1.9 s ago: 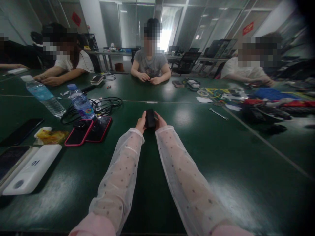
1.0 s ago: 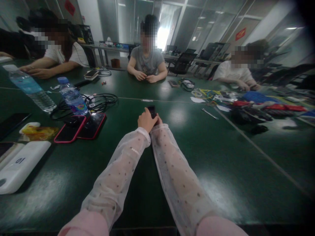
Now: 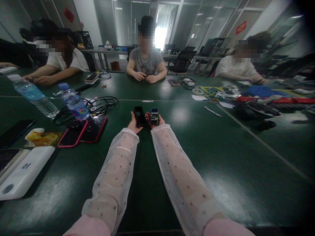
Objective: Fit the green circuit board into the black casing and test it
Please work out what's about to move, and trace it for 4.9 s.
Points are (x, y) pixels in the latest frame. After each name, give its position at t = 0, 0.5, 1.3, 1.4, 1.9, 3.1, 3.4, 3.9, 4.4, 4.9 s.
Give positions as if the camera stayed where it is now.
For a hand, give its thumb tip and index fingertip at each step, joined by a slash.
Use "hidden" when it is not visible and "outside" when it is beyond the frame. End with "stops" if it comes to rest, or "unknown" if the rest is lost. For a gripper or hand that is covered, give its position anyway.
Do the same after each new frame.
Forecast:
green circuit board: (155, 116) (155, 116) (154, 117) (154, 117) hidden (140, 117) stops

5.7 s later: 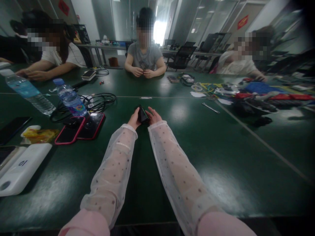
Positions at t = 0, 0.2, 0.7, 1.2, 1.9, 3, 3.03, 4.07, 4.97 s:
black plastic casing: (142, 115) (145, 114) (148, 112) (146, 105) (136, 114) stops
green circuit board: hidden hidden hidden (152, 113) (153, 112) (152, 112) (152, 112) (140, 107) (138, 113)
left hand: (139, 108)/(143, 111) (147, 111)/(146, 113) (154, 112)/(144, 109) (150, 106)/(141, 102) (129, 108)/(142, 109) (131, 107)/(144, 111) (131, 107)/(143, 111) (130, 107)/(145, 109) (129, 108)/(141, 110)
right hand: (153, 109)/(149, 107) (152, 109)/(148, 107) (153, 109)/(147, 109) (155, 111)/(151, 109) (156, 111)/(150, 108) (156, 111)/(150, 108) (156, 111)/(150, 108) (142, 106)/(143, 99) (149, 107)/(147, 105)

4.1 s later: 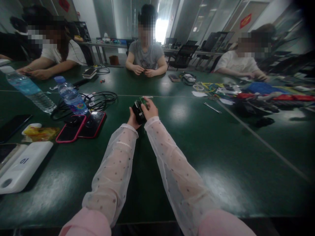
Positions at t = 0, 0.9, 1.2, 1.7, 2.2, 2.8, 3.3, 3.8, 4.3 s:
black plastic casing: (138, 114) (139, 113) (139, 113) (140, 114) (139, 114) (140, 114) (141, 114) (146, 115) (149, 113)
green circuit board: (142, 106) (139, 112) (139, 112) (140, 113) (140, 113) (140, 113) (142, 113) hidden hidden
left hand: (131, 106)/(146, 108) (130, 107)/(142, 109) (131, 107)/(143, 109) (132, 106)/(144, 109) (133, 107)/(144, 109) (133, 106)/(145, 109) (133, 106)/(145, 109) (143, 109)/(145, 110) (154, 110)/(146, 110)
right hand: (144, 105)/(145, 98) (151, 106)/(149, 104) (157, 110)/(154, 108) (155, 110)/(153, 108) (155, 110)/(153, 109) (155, 110)/(153, 109) (155, 110)/(153, 108) (155, 109)/(152, 107) (153, 109)/(149, 110)

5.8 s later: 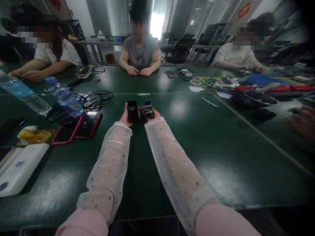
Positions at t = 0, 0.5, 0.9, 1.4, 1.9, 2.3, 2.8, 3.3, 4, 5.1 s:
green circuit board: (148, 109) (148, 110) (148, 110) (148, 110) (147, 110) (147, 110) (146, 110) (148, 107) (136, 104) (132, 110)
right hand: (152, 108)/(146, 105) (151, 108)/(146, 105) (151, 108)/(146, 105) (151, 107)/(146, 105) (151, 107)/(146, 105) (151, 107)/(146, 105) (151, 107)/(146, 106) (152, 102)/(151, 102) (135, 104)/(136, 97) (142, 103)/(141, 103)

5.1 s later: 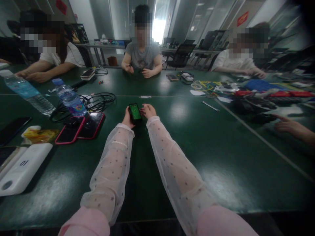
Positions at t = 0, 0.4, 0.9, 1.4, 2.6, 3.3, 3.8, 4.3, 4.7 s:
black plastic casing: (135, 113) (134, 113) (135, 113) (135, 113) (139, 114) (147, 110) (146, 108) (145, 105) (138, 102)
green circuit board: (135, 112) (134, 112) (136, 112) (136, 112) hidden hidden (149, 115) (148, 114) (147, 112)
left hand: (129, 106)/(139, 108) (128, 106)/(138, 108) (128, 106)/(139, 109) (129, 106)/(139, 109) (138, 105)/(140, 108) (155, 115)/(148, 110) (150, 110)/(145, 105) (148, 105)/(143, 100) (133, 99)/(139, 101)
right hand: (144, 106)/(143, 105) (153, 110)/(150, 109) (154, 110)/(150, 108) (153, 110)/(150, 108) (152, 109)/(148, 107) (152, 109)/(147, 108) (153, 110)/(150, 108) (150, 111)/(149, 107) (150, 109)/(148, 107)

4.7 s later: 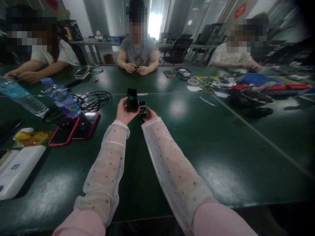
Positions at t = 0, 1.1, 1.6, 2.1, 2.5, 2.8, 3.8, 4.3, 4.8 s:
black plastic casing: (132, 100) (129, 109) (129, 110) (129, 110) (129, 109) (130, 110) (132, 110) stops
green circuit board: (143, 109) (143, 109) (143, 109) (143, 110) (144, 109) (144, 109) (142, 103) (135, 104) (134, 109)
left hand: (127, 97)/(134, 99) (121, 106)/(132, 105) (123, 106)/(135, 105) (124, 105)/(135, 105) (123, 106)/(135, 105) (123, 106)/(135, 105) (124, 106)/(137, 105) stops
right hand: (146, 107)/(144, 105) (147, 106)/(143, 105) (146, 106)/(141, 104) (148, 104)/(143, 104) (147, 105)/(142, 105) (147, 105)/(143, 104) (147, 98)/(147, 93) (135, 102)/(135, 96) (134, 103)/(133, 99)

